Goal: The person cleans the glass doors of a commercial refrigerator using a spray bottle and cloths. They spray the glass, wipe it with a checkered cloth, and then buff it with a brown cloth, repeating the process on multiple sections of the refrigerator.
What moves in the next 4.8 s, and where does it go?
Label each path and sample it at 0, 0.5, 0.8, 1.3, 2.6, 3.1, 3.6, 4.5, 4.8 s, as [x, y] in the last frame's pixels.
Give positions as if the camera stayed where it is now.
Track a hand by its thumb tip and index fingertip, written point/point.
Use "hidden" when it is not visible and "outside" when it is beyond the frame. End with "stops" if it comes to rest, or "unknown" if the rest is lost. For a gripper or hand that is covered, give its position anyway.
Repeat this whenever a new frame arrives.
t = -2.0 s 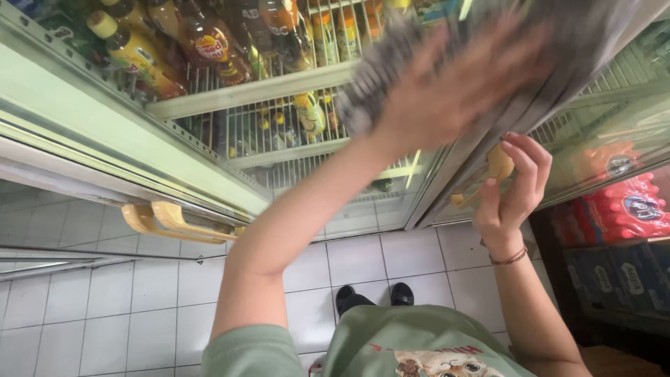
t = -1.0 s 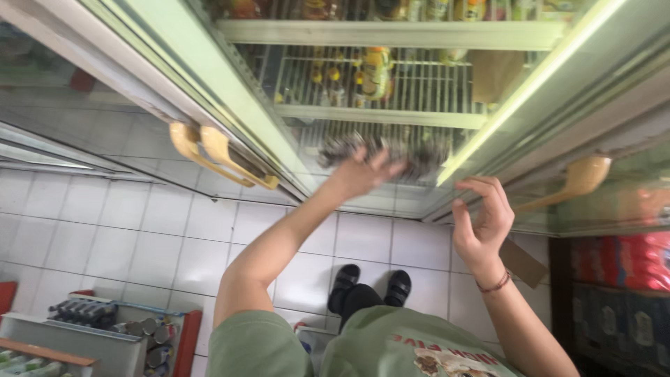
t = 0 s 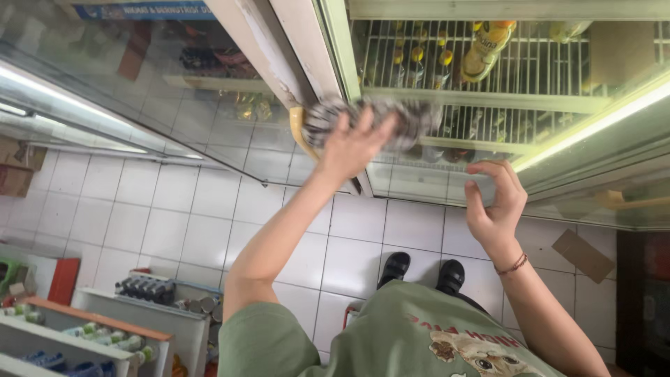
checkered cloth: [372, 119] [410, 122] [391, 173] [481, 164] [555, 175] [505, 208] [469, 204] [429, 196] [389, 162]
left hand: [369, 133]/[393, 109] [413, 135]/[432, 125] [390, 181]/[402, 173] [476, 176]/[495, 170] [578, 185]/[600, 181] [504, 211]/[523, 211] [473, 213]/[485, 211] [425, 201]/[436, 199] [401, 168]/[403, 160]
right hand: [474, 181]/[474, 170] [483, 177]/[484, 166] [490, 176]/[491, 170] [515, 190]/[522, 187] [576, 227]/[593, 213] [554, 242]/[563, 237] [513, 237]/[521, 229] [467, 219]/[471, 211] [446, 211]/[451, 203]

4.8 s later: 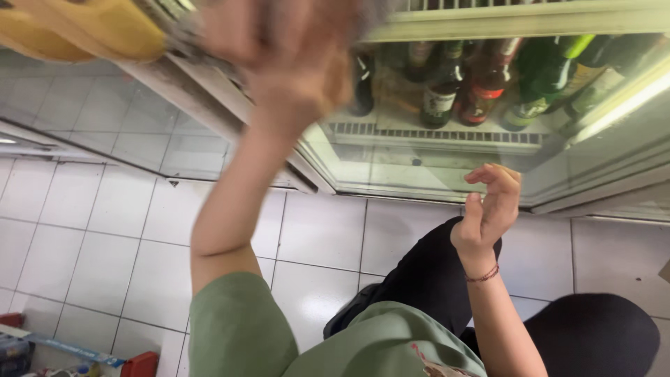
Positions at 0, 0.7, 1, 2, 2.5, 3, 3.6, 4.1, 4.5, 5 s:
checkered cloth: [283, 26] [214, 84] [331, 179] [404, 194] [550, 115] [484, 197] [457, 209] outside hidden hidden
left hand: [328, 53]/[327, 14] [251, 95]/[247, 65] [344, 193]/[349, 188] [430, 209]/[452, 201] [542, 139]/[569, 127] [496, 215]/[512, 209] [479, 219]/[493, 218] outside unknown
right hand: [473, 192]/[486, 167] [393, 186]/[394, 168] [399, 192]/[399, 176] [517, 230]/[522, 214] [554, 252]/[564, 238] [597, 278]/[607, 266] [624, 290]/[635, 280] outside unknown

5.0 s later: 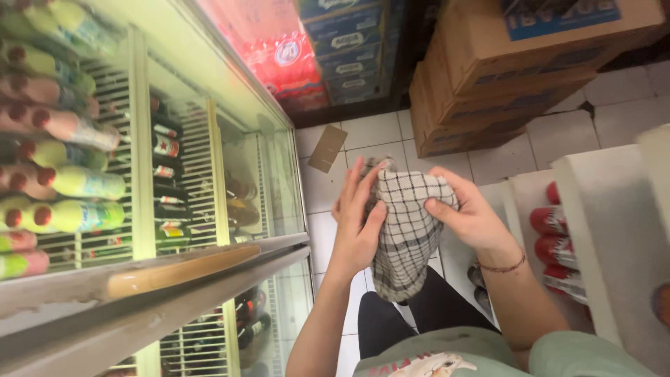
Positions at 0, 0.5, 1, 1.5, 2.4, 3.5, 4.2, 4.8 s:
checkered cloth: [406, 222] [512, 219] outside outside outside outside outside hidden
green spray bottle: hidden hidden hidden outside outside outside outside [402, 238]
left hand: [384, 205]/[378, 167] [499, 214]/[494, 164] outside outside outside unknown
right hand: [425, 203]/[419, 195] [568, 167]/[590, 122] outside outside outside unknown

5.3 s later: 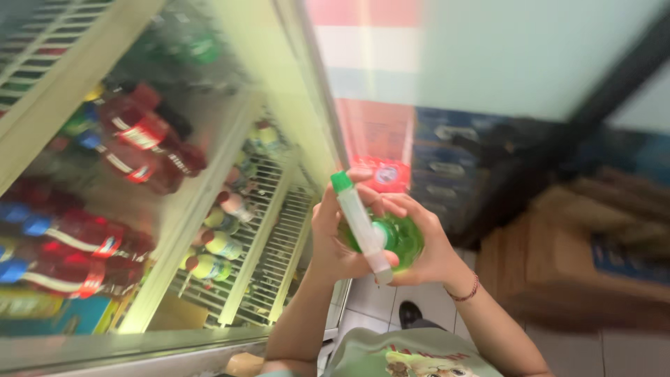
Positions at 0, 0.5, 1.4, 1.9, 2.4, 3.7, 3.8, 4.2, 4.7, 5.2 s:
green spray bottle: [379, 232] [305, 49] outside outside outside [346, 197] [356, 180] [368, 198] [368, 274] [394, 223]
left hand: [400, 254]/[368, 164] [352, 36]/outside outside outside outside [351, 155]/[308, 173] [368, 143]/[321, 156] [366, 176]/[340, 180] [358, 254]/[338, 266] [394, 205]/[371, 212]
right hand: [381, 276]/[380, 201] [326, 163]/[297, 77] [318, 23]/outside outside [273, 95]/outside [366, 232]/[332, 216] [372, 219]/[341, 201] [386, 229]/[362, 212] [393, 294]/[361, 288] [411, 246]/[393, 237]

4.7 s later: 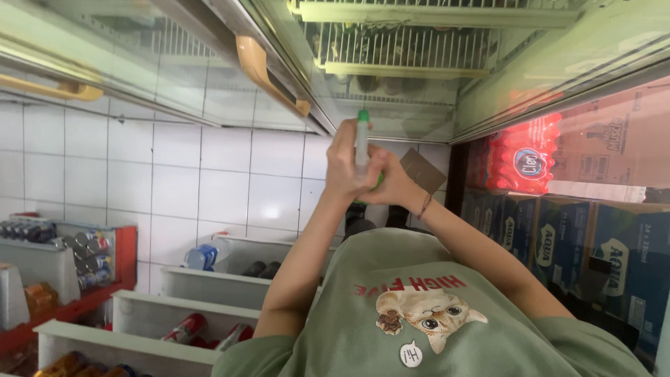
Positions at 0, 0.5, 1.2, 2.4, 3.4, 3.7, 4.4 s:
green spray bottle: [365, 165] [443, 183] [253, 258] outside outside outside outside
left hand: [385, 150]/[367, 126] [467, 182]/[453, 153] [309, 261]/[255, 226] outside outside outside outside
right hand: [352, 194]/[353, 157] [418, 204]/[427, 181] [302, 245]/[278, 230] outside/[68, 369] outside outside outside

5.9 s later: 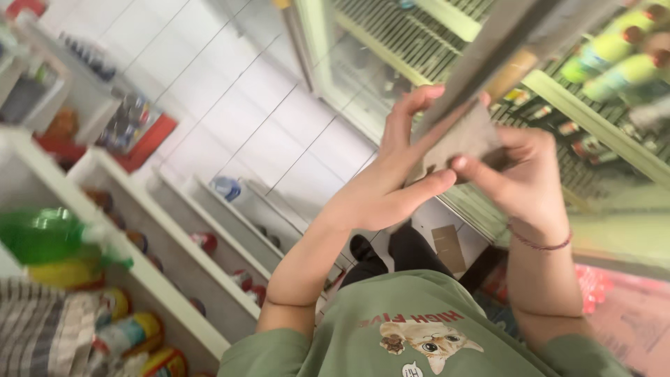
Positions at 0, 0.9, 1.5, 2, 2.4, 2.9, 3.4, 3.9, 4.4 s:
brown cloth: [461, 136] outside outside hidden hidden hidden hidden hidden hidden
left hand: [456, 178]/[464, 111] outside outside unknown
right hand: [456, 162]/[457, 143] outside outside unknown

